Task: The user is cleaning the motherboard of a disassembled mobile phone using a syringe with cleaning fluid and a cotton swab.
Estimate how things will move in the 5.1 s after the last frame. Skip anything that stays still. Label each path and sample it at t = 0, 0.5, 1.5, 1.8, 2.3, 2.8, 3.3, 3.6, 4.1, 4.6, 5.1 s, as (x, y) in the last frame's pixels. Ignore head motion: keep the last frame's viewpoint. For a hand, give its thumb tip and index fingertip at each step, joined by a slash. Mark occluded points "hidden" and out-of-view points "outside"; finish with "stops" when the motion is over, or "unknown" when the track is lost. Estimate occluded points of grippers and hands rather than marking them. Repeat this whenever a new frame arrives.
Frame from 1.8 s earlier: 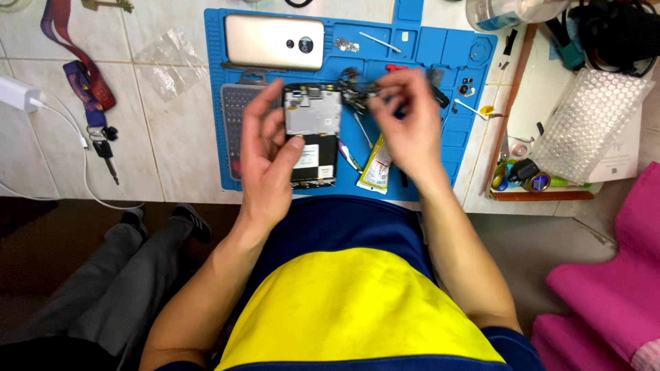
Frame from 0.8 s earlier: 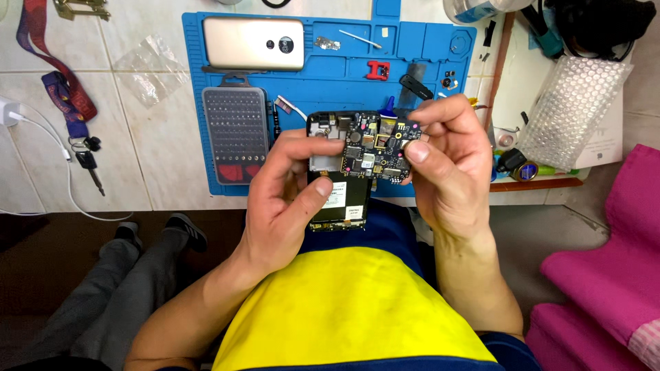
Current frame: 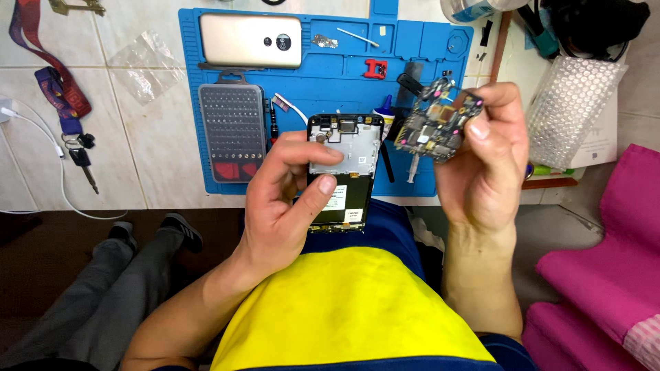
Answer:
opened black phone chassis with battery: (343, 173) (341, 173) (327, 162) (327, 164) (326, 157) (324, 157) (325, 150) (328, 153) (323, 147) (333, 149) (338, 158)
phone motherboard: (438, 124) (414, 131) (365, 133) (365, 136) (361, 144) (357, 144) (353, 139) (397, 124) (411, 141) (414, 135) (422, 132)
left hand: (327, 179)/(330, 160) (327, 178)/(306, 116) (316, 159)/(297, 100) (314, 159)/(308, 107) (324, 162)/(322, 139) (326, 161)/(318, 152) (335, 170)/(327, 161) (326, 158)/(332, 136) (315, 151)/(314, 121) (325, 154)/(287, 83) (345, 168)/(305, 91)
right hand: (472, 124)/(481, 99) (450, 135)/(463, 115) (395, 129)/(402, 109) (398, 132)/(403, 112) (392, 136)/(402, 116) (360, 163)/(397, 123) (345, 174)/(375, 111) (420, 163)/(399, 100) (453, 160)/(399, 114) (453, 155)/(402, 110) (462, 153)/(411, 110)

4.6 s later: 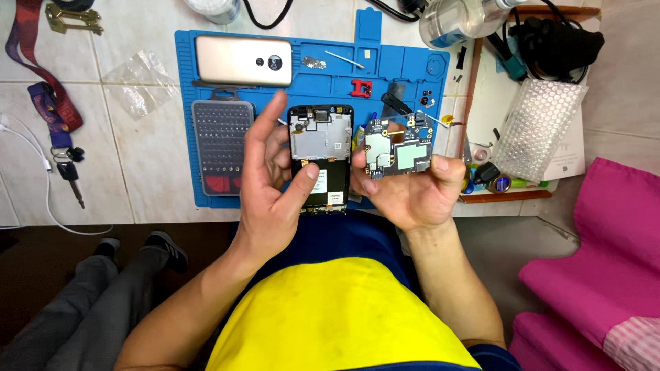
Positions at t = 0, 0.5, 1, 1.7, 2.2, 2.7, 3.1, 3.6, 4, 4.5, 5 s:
opened black phone chassis with battery: (322, 159) (326, 166) (327, 167) (334, 165) (331, 167) (328, 168) (328, 164) (326, 161) (328, 160) (321, 154) (325, 160)
phone motherboard: (398, 146) (405, 143) (401, 144) (407, 140) (405, 142) (401, 143) (379, 142) (366, 142) (378, 140) (357, 147) (349, 167)
left hand: (315, 164)/(279, 96) (333, 176)/(296, 104) (331, 173)/(295, 105) (321, 169)/(303, 114) (319, 171)/(302, 116) (320, 171)/(300, 116) (317, 169)/(297, 113) (318, 167)/(309, 119) (316, 166)/(310, 118) (323, 165)/(320, 148) (318, 162)/(317, 165)
right hand: (435, 165)/(387, 124) (442, 164)/(395, 124) (439, 165)/(391, 124) (443, 153)/(403, 127) (440, 155)/(401, 130) (434, 155)/(394, 130) (395, 146)/(371, 129) (383, 147)/(363, 124) (395, 143)/(396, 139) (385, 157)/(370, 118) (346, 197)/(362, 126)

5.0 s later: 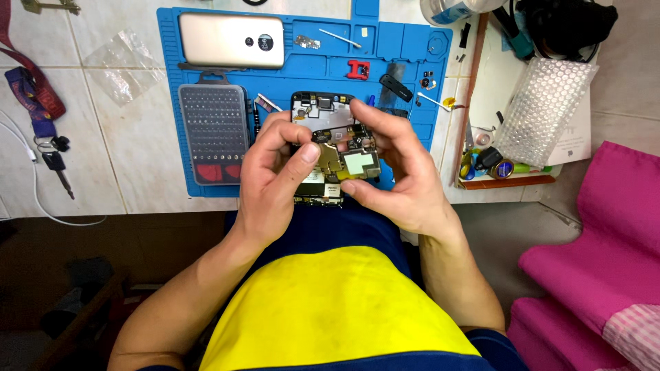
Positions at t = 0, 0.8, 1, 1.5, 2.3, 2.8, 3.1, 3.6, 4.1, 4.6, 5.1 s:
opened black phone chassis with battery: (320, 146) (332, 153) (334, 154) (338, 158) (342, 161) stops
phone motherboard: (345, 154) (363, 135) (363, 121) (344, 129) (349, 132) (347, 131) (348, 130) (353, 137) stops
left hand: (312, 148)/(312, 151) (317, 149)/(327, 129) (322, 154)/(327, 135) (333, 156)/(320, 97) (335, 159)/(326, 102) (324, 154)/(320, 101) (322, 153)/(318, 99) (325, 156)/(324, 105) stops
right hand: (343, 185)/(359, 109) (353, 153)/(376, 100) (357, 140)/(389, 81) (343, 146)/(357, 101) (349, 149)/(360, 103) (348, 154)/(355, 115) (358, 153)/(376, 101) (381, 138)/(387, 108) (372, 144)/(383, 106) (375, 145)/(384, 109) (370, 147)/(380, 107)

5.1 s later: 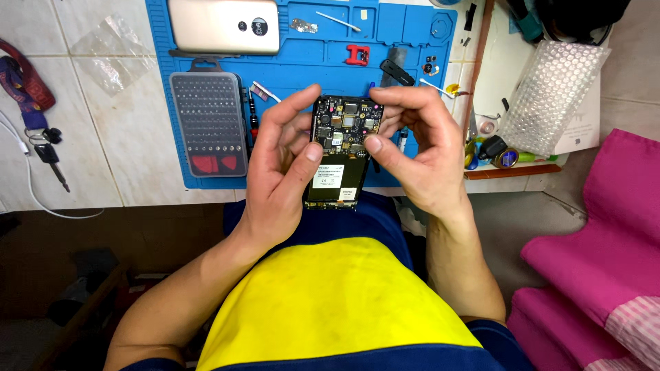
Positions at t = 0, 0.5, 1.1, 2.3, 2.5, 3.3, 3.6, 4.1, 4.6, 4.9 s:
opened black phone chassis with battery: (339, 157) (335, 152) (338, 150) (251, 111) (241, 112) (259, 133) (272, 134) (290, 138) (307, 143) (307, 144)
phone motherboard: (348, 127) (344, 122) (345, 120) (385, 120) hidden hidden hidden hidden hidden hidden
syringe with green needle hub: (403, 140) (403, 140) (403, 140) (403, 140) (403, 140) (403, 140) (403, 140) (398, 160) stops
purple and white toothbrush: (265, 93) (265, 93) (265, 93) (265, 93) (265, 93) (312, 112) (305, 121) (311, 118) stops
left hand: (316, 147)/(313, 94) (315, 145)/(310, 90) (315, 141)/(310, 88) (236, 111)/(203, 59) (225, 114)/(189, 62) (245, 135)/(225, 74) (256, 134)/(254, 75) (281, 149)/(280, 99) (295, 151)/(294, 102) (295, 155)/(292, 104)
right hand: (367, 137)/(378, 95) (362, 128)/(374, 96) (375, 118)/(378, 94) (408, 95)/(398, 88) (342, 124)/(337, 123) (317, 135)/(338, 135) (319, 136)/(338, 136) (400, 152)/(410, 157) (397, 152)/(415, 165) (395, 154)/(411, 164)

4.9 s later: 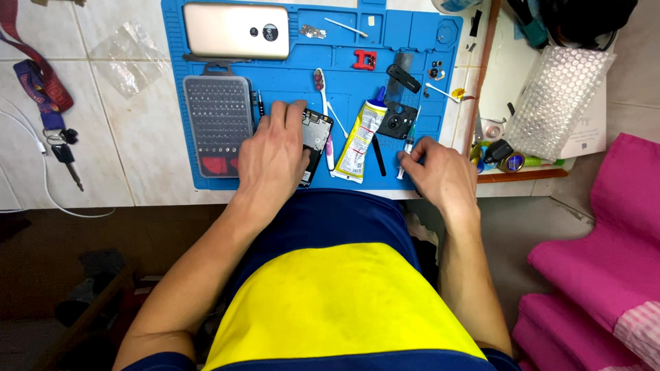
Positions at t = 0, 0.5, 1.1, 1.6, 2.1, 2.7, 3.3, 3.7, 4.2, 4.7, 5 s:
opened black phone chassis with battery: (313, 144) (311, 151) (297, 139) (287, 130) stops
phone motherboard: hidden hidden (376, 183) (353, 156) (345, 152) (354, 172) (356, 183) (355, 191) (352, 193) (353, 182) (347, 169)
syringe with green needle hub: (405, 157) (405, 150) (370, 113) (402, 100) (385, 125) (404, 136) (415, 143) (415, 147) (417, 134) (418, 144) (407, 129)
left hand: (302, 156)/(300, 106) (287, 184)/(324, 118) (324, 196)/(329, 111) (341, 178)/(324, 179) (330, 176)/(323, 178) (362, 219)/(350, 129) (359, 229)/(355, 144) (361, 242)/(358, 150) (362, 243)/(353, 158) (363, 232)/(356, 143) (360, 215)/(349, 134)
right hand: (400, 156)/(416, 166) (403, 151)/(414, 160) (367, 117)/(374, 124) (406, 96)/(404, 91) (373, 142)/(372, 132) (385, 150)/(388, 152) (398, 159)/(394, 168) (395, 161)/(392, 168) (407, 153)/(395, 149) (394, 161)/(399, 163) (387, 143)/(387, 148)

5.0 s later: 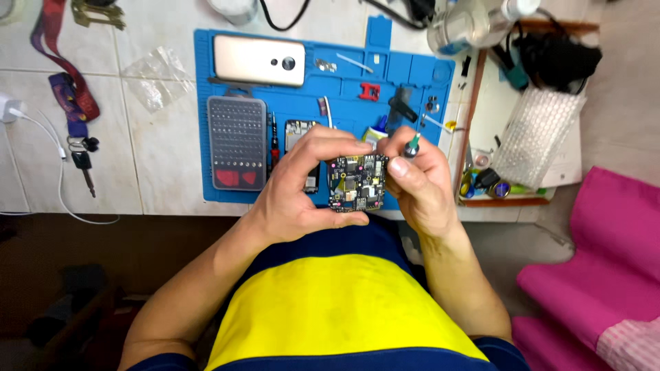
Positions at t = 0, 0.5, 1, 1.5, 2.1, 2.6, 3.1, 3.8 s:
phone motherboard: (357, 182) (343, 197) (346, 197) (350, 191) (353, 202) (355, 205) (368, 168) (329, 126)
syringe with green needle hub: (411, 149) (408, 154) (493, 151) (499, 177) (485, 180) (405, 175) (429, 176) (368, 144)
left hand: (368, 223)/(362, 151) (354, 243)/(344, 152) (355, 245)/(344, 159) (360, 232)/(349, 158) (351, 250)/(354, 163) (353, 250)/(377, 167) (359, 225)/(354, 128) (298, 152)/(293, 104)
right hand: (393, 161)/(392, 166) (398, 167)/(383, 155) (500, 162)/(508, 146) (537, 186)/(528, 174) (501, 185)/(517, 177) (386, 185)/(395, 174) (392, 174)/(416, 177) (345, 139)/(365, 145)

